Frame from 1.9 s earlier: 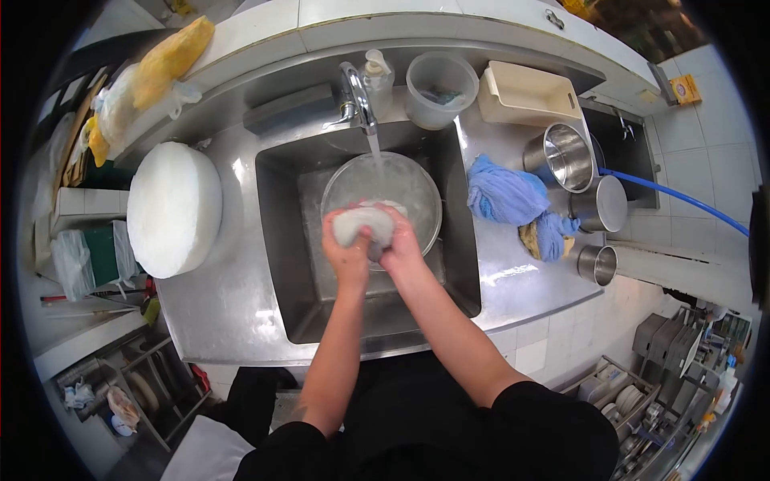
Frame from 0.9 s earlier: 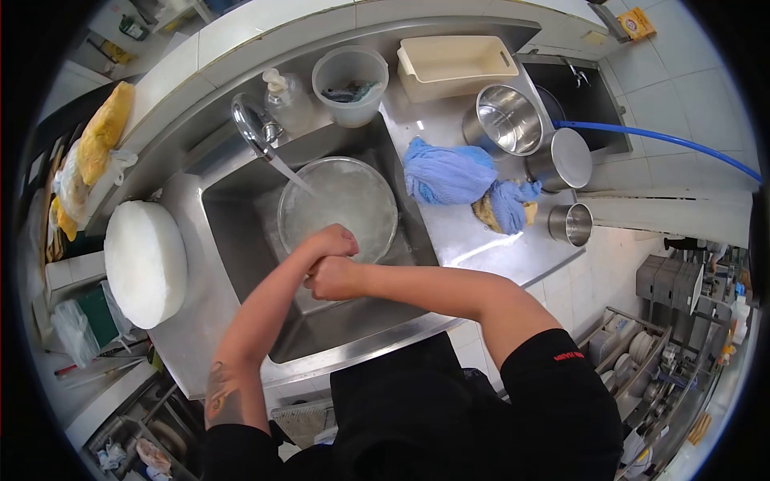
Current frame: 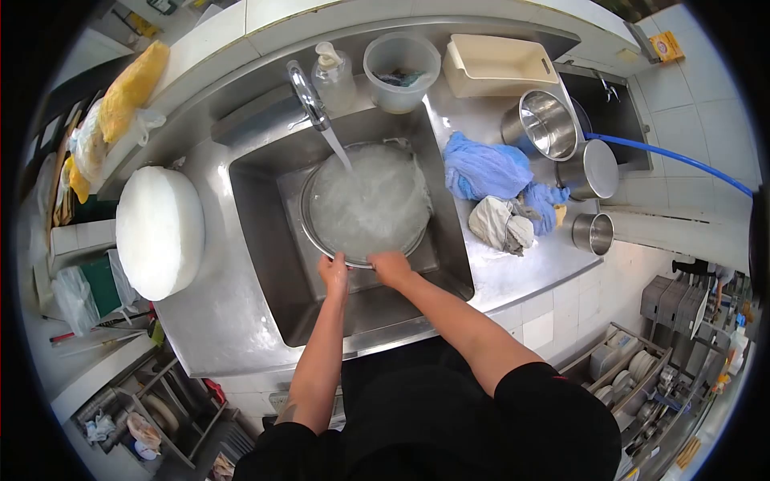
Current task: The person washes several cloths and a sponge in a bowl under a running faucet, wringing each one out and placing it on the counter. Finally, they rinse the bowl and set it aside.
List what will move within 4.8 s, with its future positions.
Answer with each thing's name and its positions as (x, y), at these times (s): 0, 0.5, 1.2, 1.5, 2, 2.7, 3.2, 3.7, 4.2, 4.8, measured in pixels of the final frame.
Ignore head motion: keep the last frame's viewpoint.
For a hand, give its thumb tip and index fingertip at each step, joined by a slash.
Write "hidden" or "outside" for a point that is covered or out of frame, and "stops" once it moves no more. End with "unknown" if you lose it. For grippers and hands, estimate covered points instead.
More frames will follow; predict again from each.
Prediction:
off-white cloth: (500, 225) (500, 225) (500, 225) (500, 225) (497, 208) (338, 242) stops
steel mixing bowl: (366, 204) (329, 239) (347, 231) (360, 211) (357, 220) (357, 220) (357, 220) (357, 220) (369, 205) (349, 228)
bright blue cloth: (455, 159) (455, 159) (455, 159) (455, 159) (501, 164) (311, 222) (311, 222) (311, 222) (342, 184) (351, 190)
large periwinkle cloth: (492, 170) (492, 170) (492, 170) (492, 170) (517, 175) (327, 233) stops
small periwinkle cloth: (545, 203) (545, 203) (545, 203) (545, 203) (542, 196) hidden hidden hidden (378, 222) (378, 222)
left hand: (340, 251)/(339, 253) (319, 231)/(315, 242) (299, 263)/(288, 262) (331, 259)/(323, 252) (478, 198)/(486, 152) (321, 269)/(327, 277) (332, 163)/(353, 158) (326, 136)/(342, 126) (357, 188)/(351, 185) (352, 180)/(345, 174)
right hand: (377, 269)/(374, 265) (345, 274)/(345, 269) (360, 286)/(357, 283) (429, 277)/(422, 271) (504, 213)/(518, 188) (356, 180)/(353, 174) (342, 146)/(335, 157) (333, 160)/(330, 141) (397, 246)/(412, 237) (354, 180)/(359, 168)

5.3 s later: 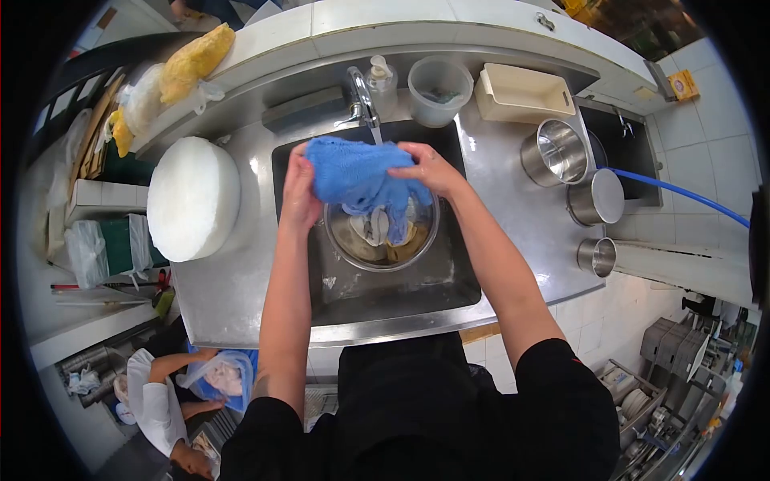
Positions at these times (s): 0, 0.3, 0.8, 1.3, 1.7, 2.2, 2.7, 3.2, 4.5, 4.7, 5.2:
bright blue cloth: (357, 171) (366, 157) (377, 157) (381, 156) (360, 163) (368, 152) (362, 165) (373, 137) (368, 157) (375, 151) (421, 149)
left hand: (317, 159)/(321, 141) (366, 177)/(362, 152) (348, 141)/(346, 125) (375, 144)/(375, 137) (306, 130)/(331, 129) (363, 146)/(377, 145) (345, 142)/(353, 144) (362, 136)/(378, 139) (382, 156)/(387, 146) (371, 167)/(363, 132) (401, 173)/(396, 157)
right hand: (390, 174)/(386, 165) (372, 171)/(373, 153) (392, 172)/(382, 159) (376, 154)/(378, 141) (386, 163)/(380, 148) (355, 147)/(366, 154) (384, 171)/(388, 164) (364, 134)/(376, 147) (366, 166)/(366, 141) (379, 145)/(374, 137) (418, 110)/(414, 123)

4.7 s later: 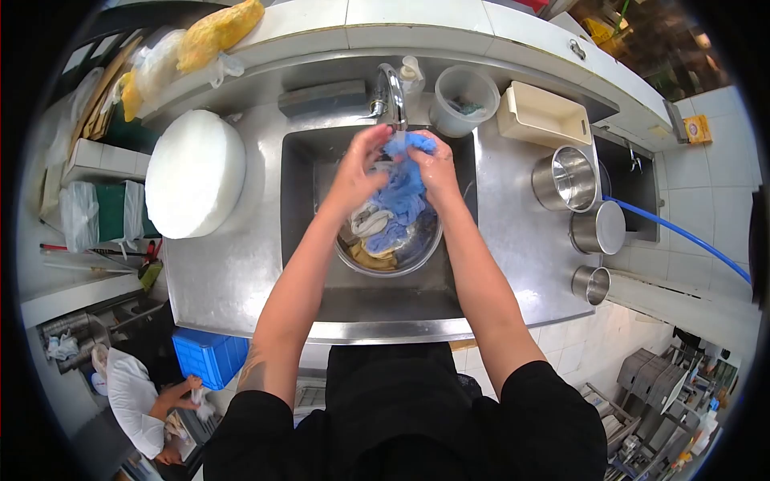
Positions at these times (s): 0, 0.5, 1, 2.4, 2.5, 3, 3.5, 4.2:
bright blue cloth: (407, 158) (455, 166) (422, 173) (386, 178) (383, 178) (411, 196) (396, 171) (368, 218)
left hand: (390, 170)/(387, 133) (415, 179)/(413, 162) (385, 197)/(378, 177) (336, 178)/(353, 176) (364, 186)/(387, 183) (442, 211)/(423, 187) (418, 185)/(412, 168) (380, 189)/(393, 195)
right hand: (401, 148)/(397, 139) (461, 125)/(454, 137) (452, 122)/(443, 134) (388, 178)/(397, 139) (385, 186)/(395, 148) (429, 169)/(407, 163) (415, 187)/(403, 187) (379, 221)/(385, 215)

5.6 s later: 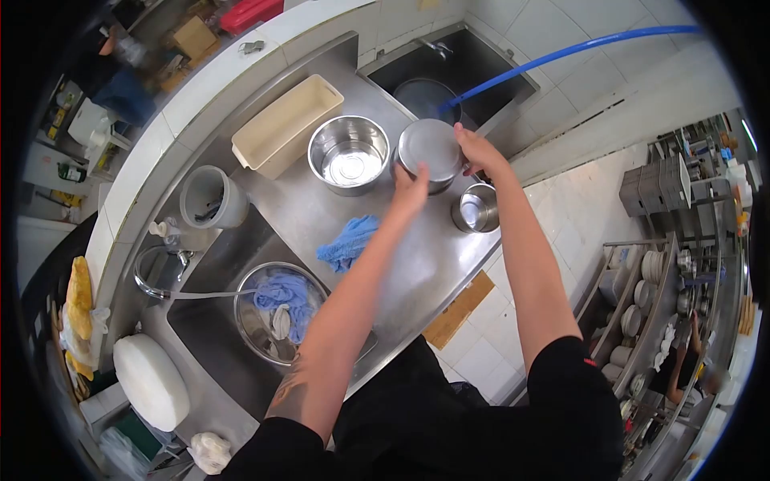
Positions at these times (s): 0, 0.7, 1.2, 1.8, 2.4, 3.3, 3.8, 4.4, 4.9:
large periwinkle cloth: (283, 292) (283, 292) (283, 292) (283, 292) (283, 292) (246, 319) (244, 314) (218, 308) (206, 302)
wide steel pot: (349, 155) (339, 166) (329, 176) (192, 88) (160, 149) stops
steel pot with matte base: (430, 155) (344, 138) (339, 153) hidden hidden hidden hidden hidden hidden
left hand: (428, 165)/(400, 160) (297, 163)/(302, 154) (281, 321)/(286, 313) (254, 368)/(258, 360) (282, 338)/(282, 334) (219, 337)/(220, 331) (242, 322)/(229, 307) (189, 291)/(195, 287) (192, 302)/(203, 299)
right hand: (456, 124)/(455, 139) (376, 171)/(376, 156) (343, 195)/(340, 178) (228, 90)/(221, 83) (286, 310)/(286, 308) (264, 312)/(251, 304) (233, 308)/(232, 295) (201, 297)/(204, 298) (178, 325)/(185, 324)

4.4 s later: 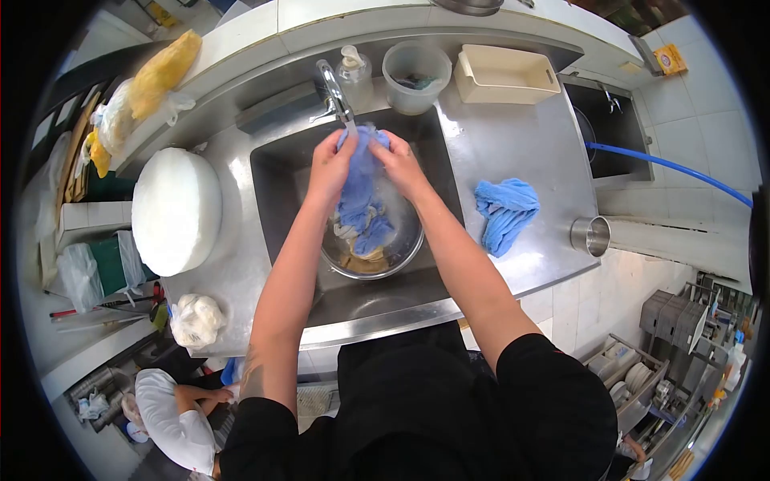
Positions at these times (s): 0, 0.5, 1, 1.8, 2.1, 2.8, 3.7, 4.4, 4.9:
large periwinkle cloth: (360, 172) (334, 160) (362, 169) (348, 148) (377, 152) (481, 158) (437, 154) (362, 159) (347, 178)
left hand: (350, 134)/(357, 135) (303, 152)/(320, 156) (350, 142)/(359, 139) (375, 172)/(357, 139) (380, 166)/(373, 156) (367, 196)/(363, 179) (370, 175)/(372, 164) (366, 169)/(363, 144) (313, 178)/(337, 161)
right hand: (364, 148)/(363, 151) (311, 159)/(315, 163) (350, 134)/(371, 117) (343, 137)/(340, 138) (367, 129)/(361, 130) (552, 71)/(528, 78) (487, 97)/(477, 126) (350, 189)/(348, 163) (354, 194)/(350, 150)

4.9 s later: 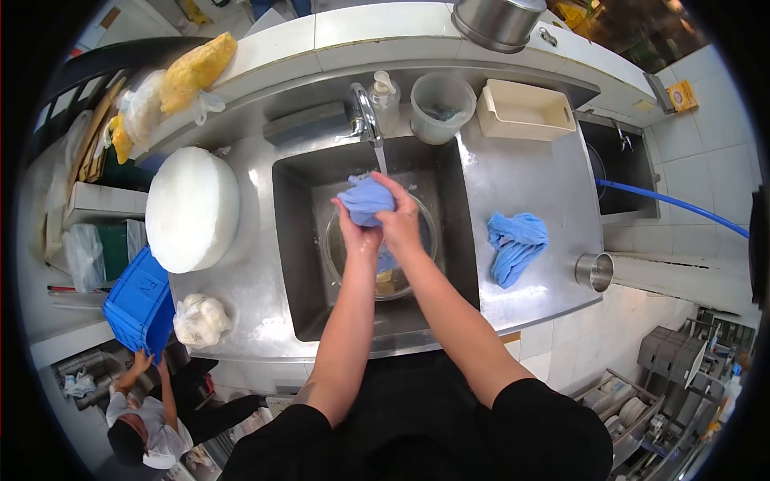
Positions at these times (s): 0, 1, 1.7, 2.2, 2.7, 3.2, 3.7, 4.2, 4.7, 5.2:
off-white cloth: (372, 238) (372, 238) (372, 238) (372, 238) (372, 238) (367, 234) (348, 224) (347, 216) stops
large periwinkle cloth: (367, 200) (383, 180) (361, 229) (368, 258) (503, 255) (511, 252) stops
small periwinkle cloth: (386, 259) (386, 259) (386, 259) (386, 259) (386, 259) (386, 259) (386, 246) (403, 243) (403, 230) (389, 221)
yellow cloth: (385, 281) (385, 281) (385, 281) (385, 281) (385, 281) (385, 281) (385, 281) (385, 281) (393, 258) (373, 216)
left hand: (335, 197)/(359, 183) (386, 221)/(410, 216) (377, 208)/(384, 208) (392, 257)/(395, 243) (440, 241)/(446, 248) (371, 235)/(367, 236) (337, 237)/(333, 227) (403, 264)/(403, 241) (390, 239)/(391, 237) (392, 226)/(396, 222)
right hand: (376, 217)/(375, 174) (417, 161)/(384, 174) (364, 243)/(362, 242) (353, 273)/(347, 267) (517, 237)/(530, 219) (430, 246)/(426, 234) (402, 258)/(404, 254) (407, 254)/(413, 249) (409, 239)/(412, 236) (398, 236)/(390, 217)

